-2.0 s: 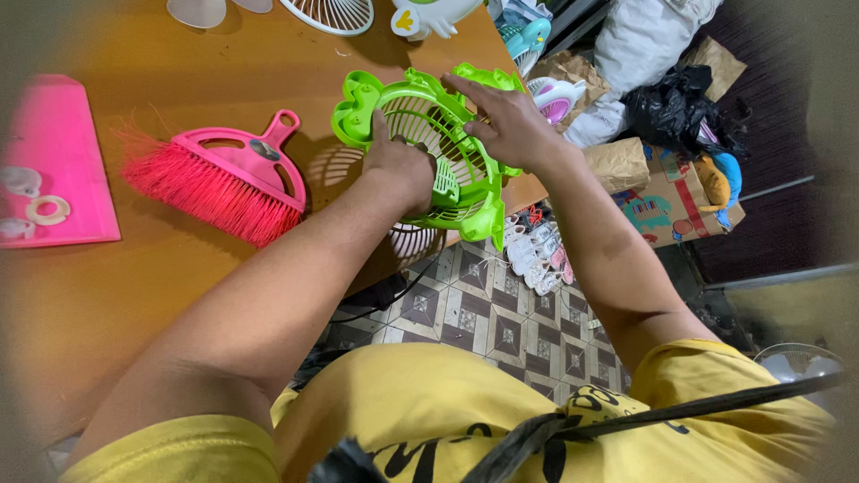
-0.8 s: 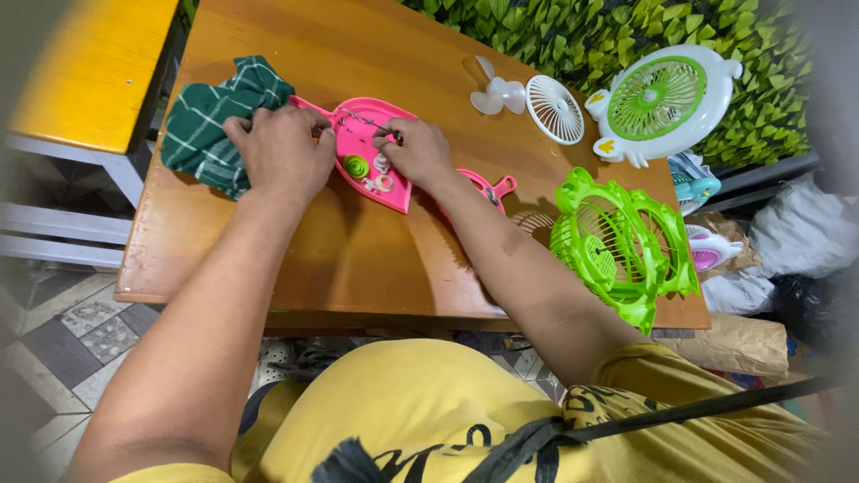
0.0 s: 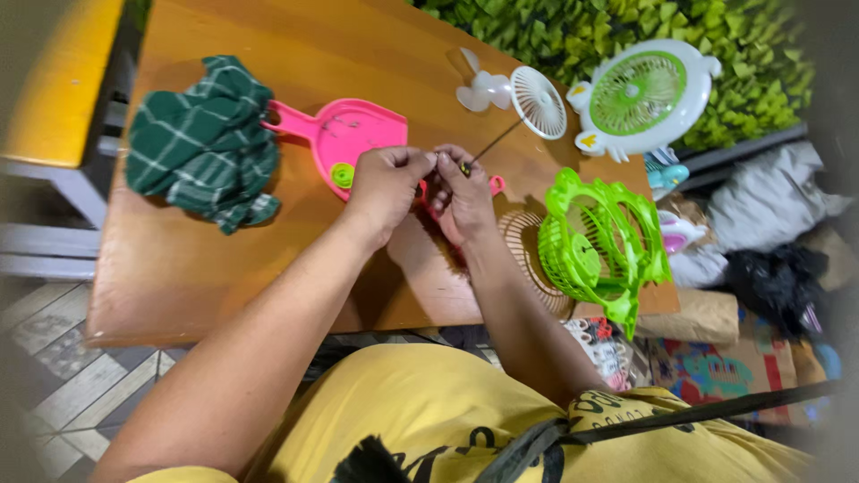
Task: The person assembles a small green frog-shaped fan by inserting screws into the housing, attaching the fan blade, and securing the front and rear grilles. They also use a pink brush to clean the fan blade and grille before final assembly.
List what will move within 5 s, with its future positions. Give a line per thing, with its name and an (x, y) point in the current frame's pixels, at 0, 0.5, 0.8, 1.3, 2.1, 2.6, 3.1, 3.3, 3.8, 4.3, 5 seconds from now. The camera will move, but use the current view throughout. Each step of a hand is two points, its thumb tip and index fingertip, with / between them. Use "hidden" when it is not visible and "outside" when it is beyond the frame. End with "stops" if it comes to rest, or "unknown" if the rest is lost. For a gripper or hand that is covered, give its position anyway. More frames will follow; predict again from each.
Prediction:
green frog-shaped fan housing: (591, 251) (591, 251) (579, 213) (566, 219) (564, 222) (562, 213) (558, 211) (556, 211) stops
yellow and black screwdriver: (483, 152) (569, 209) (565, 202) (521, 205) (523, 206) (584, 207) (555, 199) (553, 199) (554, 198) (548, 196) (548, 189)
small metal screw: (434, 157) (537, 193) hidden hidden hidden hidden hidden hidden hidden hidden hidden
left hand: (430, 157)/(434, 168) (535, 193)/(530, 200) (529, 212)/(528, 186) (517, 220)/(517, 187) (517, 223)/(518, 191) (516, 217)/(511, 189) (514, 214)/(509, 185) (514, 215)/(509, 187) (511, 217)/(505, 175) (510, 216)/(509, 178) (510, 219)/(508, 185)
right hand: (444, 159)/(441, 154) (543, 200)/(546, 192) (550, 205)/(550, 194) (513, 209)/(512, 202) (514, 209)/(512, 198) (591, 203)/(591, 200) (566, 195)/(569, 192) (565, 195)/(569, 192) (565, 196)/(568, 192) (558, 192)/(563, 185) (550, 178)/(542, 146)

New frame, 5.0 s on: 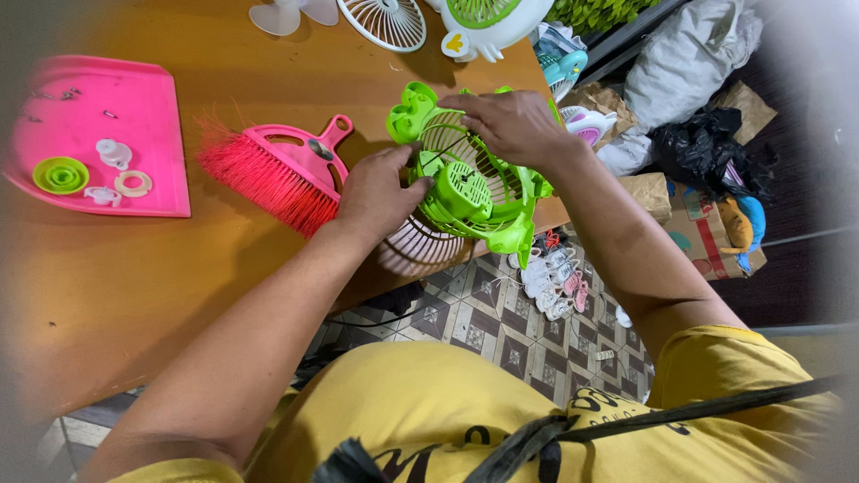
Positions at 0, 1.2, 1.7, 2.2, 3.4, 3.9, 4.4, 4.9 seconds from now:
green frog-shaped fan housing: (464, 170) (466, 174) (464, 178) (463, 177) (530, 174) stops
yellow and black screwdriver: (463, 138) (448, 148) (451, 149) (453, 149) (388, 84) (346, 116) (452, 132) (522, 134)
small metal screw: hidden hidden hidden hidden hidden hidden (434, 76) (495, 100)
left hand: (429, 183)/(419, 144) (431, 192)/(420, 151) (429, 192)/(420, 153) (427, 191)/(419, 152) (229, 102)/(229, 92) (206, 109)/(210, 107) (421, 58)/(425, 66) (491, 92)/(494, 98)
right hand: (462, 125)/(444, 89) (442, 139)/(419, 83) (455, 138)/(426, 92) (456, 144)/(431, 88) (416, 72)/(409, 62) (369, 109)/(365, 94) (445, 81)/(452, 71) (498, 111)/(506, 98)

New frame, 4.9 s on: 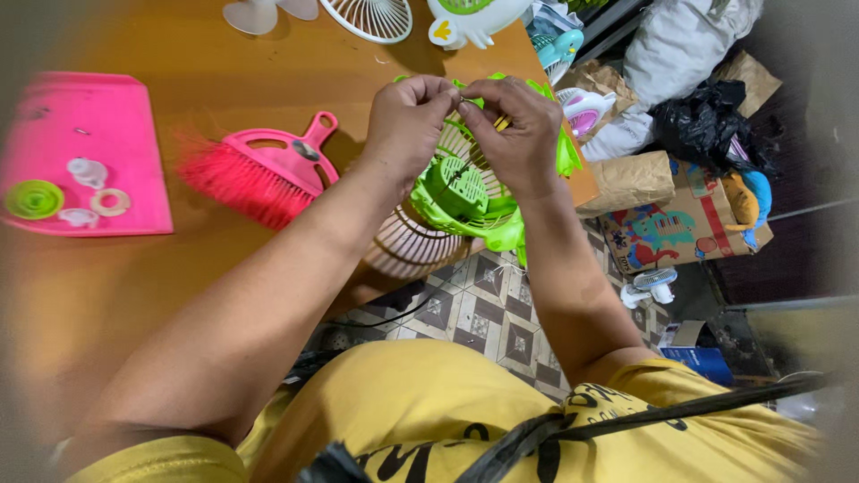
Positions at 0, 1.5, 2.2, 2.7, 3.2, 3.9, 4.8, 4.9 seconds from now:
green frog-shaped fan housing: (470, 174) (431, 171) (437, 173) (440, 164) (444, 159) stops
yellow and black screwdriver: (489, 130) (455, 166) (466, 163) (503, 120) (482, 131) (457, 123) (447, 136) (448, 135)
left hand: (456, 89)/(461, 94) (416, 171)/(411, 125) (413, 171)/(408, 120) (419, 170)/(408, 127) (417, 168)/(409, 122) (417, 170)/(409, 124) stops
right hand: (463, 108)/(470, 94) (436, 167)/(437, 163) (433, 167)/(435, 162) (517, 109)/(517, 97) (491, 115)/(487, 114) (463, 121)/(462, 107) (444, 127)/(425, 65) (443, 123)/(416, 71)

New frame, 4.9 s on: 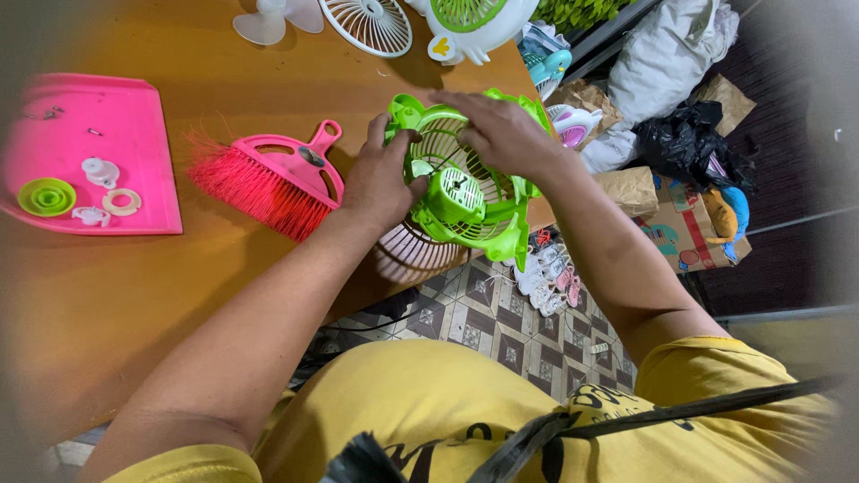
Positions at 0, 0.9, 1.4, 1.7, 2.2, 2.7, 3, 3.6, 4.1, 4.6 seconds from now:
green frog-shaped fan housing: (460, 176) (460, 179) (504, 196) (504, 196) (504, 196) (504, 196) (504, 196) (504, 196) (478, 170) (483, 174)
yellow and black screwdriver: (456, 150) (462, 151) (484, 98) (322, 114) (316, 139) (352, 137) (398, 159) (521, 196) (505, 195) (498, 196)
small metal screw: hidden hidden hidden hidden hidden hidden (386, 132) (508, 167) hidden hidden
left hand: (426, 186)/(413, 135) (423, 186)/(413, 144) (360, 156)/(350, 127) (166, 107)/(165, 100) (217, 170)/(219, 166) (243, 148)/(244, 144) (379, 121)/(382, 127) (503, 158)/(505, 163) (472, 228)/(462, 220) (476, 232)/(467, 228)
right hand: (451, 138)/(427, 89) (468, 149)/(444, 90) (514, 77)/(503, 69) (341, 131)/(330, 115) (331, 151)/(325, 135) (359, 156)/(357, 128) (382, 150)/(390, 134) (512, 173)/(522, 167) (503, 206)/(500, 200) (496, 207)/(491, 200)

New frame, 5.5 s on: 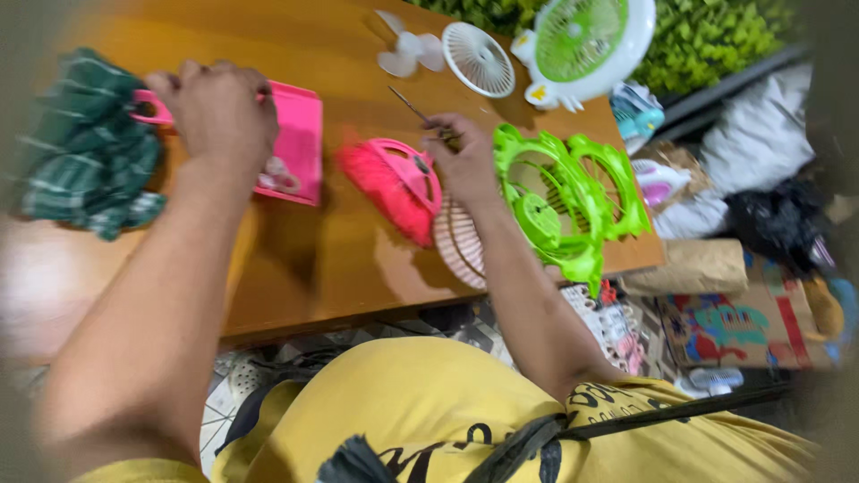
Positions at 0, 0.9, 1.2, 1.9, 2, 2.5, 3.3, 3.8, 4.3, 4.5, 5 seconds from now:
yellow and black screwdriver: (428, 121) (383, 143) (440, 135) (530, 164) (546, 149) (401, 139) (402, 160) (397, 161) (396, 160) (397, 161) (419, 159)
left hand: (256, 97)/(255, 97) (268, 108)/(270, 108) (395, 96)/(393, 98) (502, 135)/(499, 139) (489, 124)/(485, 131) (386, 130)/(383, 135) (273, 119)/(269, 120) (280, 140)/(279, 136) (284, 108)/(284, 108) (274, 75)/(268, 87) (360, 133)/(358, 133)
right hand: (426, 145)/(427, 129) (390, 155)/(391, 143) (429, 135)/(437, 117) (517, 150)/(525, 138) (535, 143)/(542, 125) (414, 166)/(408, 139) (406, 180)/(409, 163) (402, 179)/(404, 164) (401, 177)/(404, 162) (400, 178)/(403, 164) (420, 166)/(422, 158)

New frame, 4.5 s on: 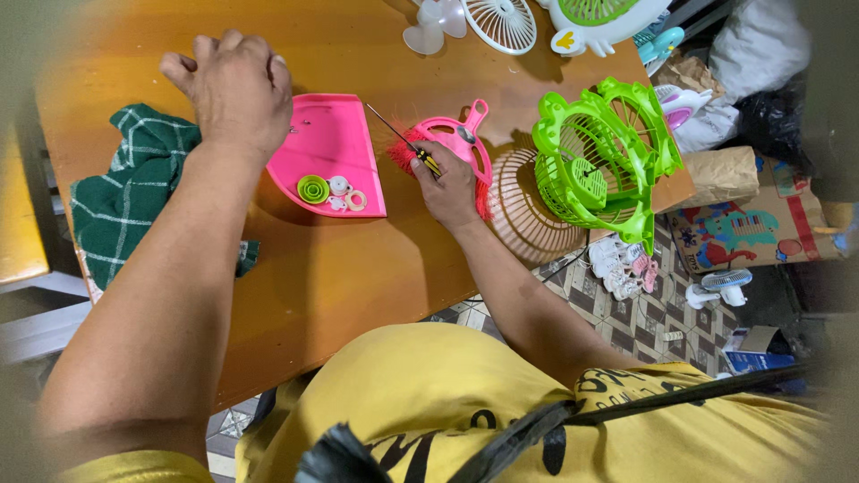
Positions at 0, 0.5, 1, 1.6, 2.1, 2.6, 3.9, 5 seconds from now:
green frog-shaped fan housing: (593, 169) (593, 169) (593, 169) (593, 169) (593, 169) (593, 169) (582, 148) (563, 144)
yellow and black screwdriver: (409, 144) (433, 140) (448, 133) (460, 134) (409, 141) (423, 146) (595, 175) hidden
small metal screw: hidden (381, 121) (429, 135) (435, 146) hidden hidden hidden hidden
left hand: (273, 66)/(268, 80) (372, 122)/(369, 121) (421, 129)/(423, 132) (431, 149)/(427, 151) (301, 110)/(298, 116) (287, 124)/(285, 126) (550, 212)/(545, 194) (546, 232)/(524, 219)
right hand: (414, 161)/(415, 146) (434, 148)/(436, 139) (428, 141)/(433, 126) (439, 150)/(439, 140) (404, 155)/(404, 139) (417, 160)/(416, 147) (585, 180)/(590, 168) (622, 175)/(618, 165)

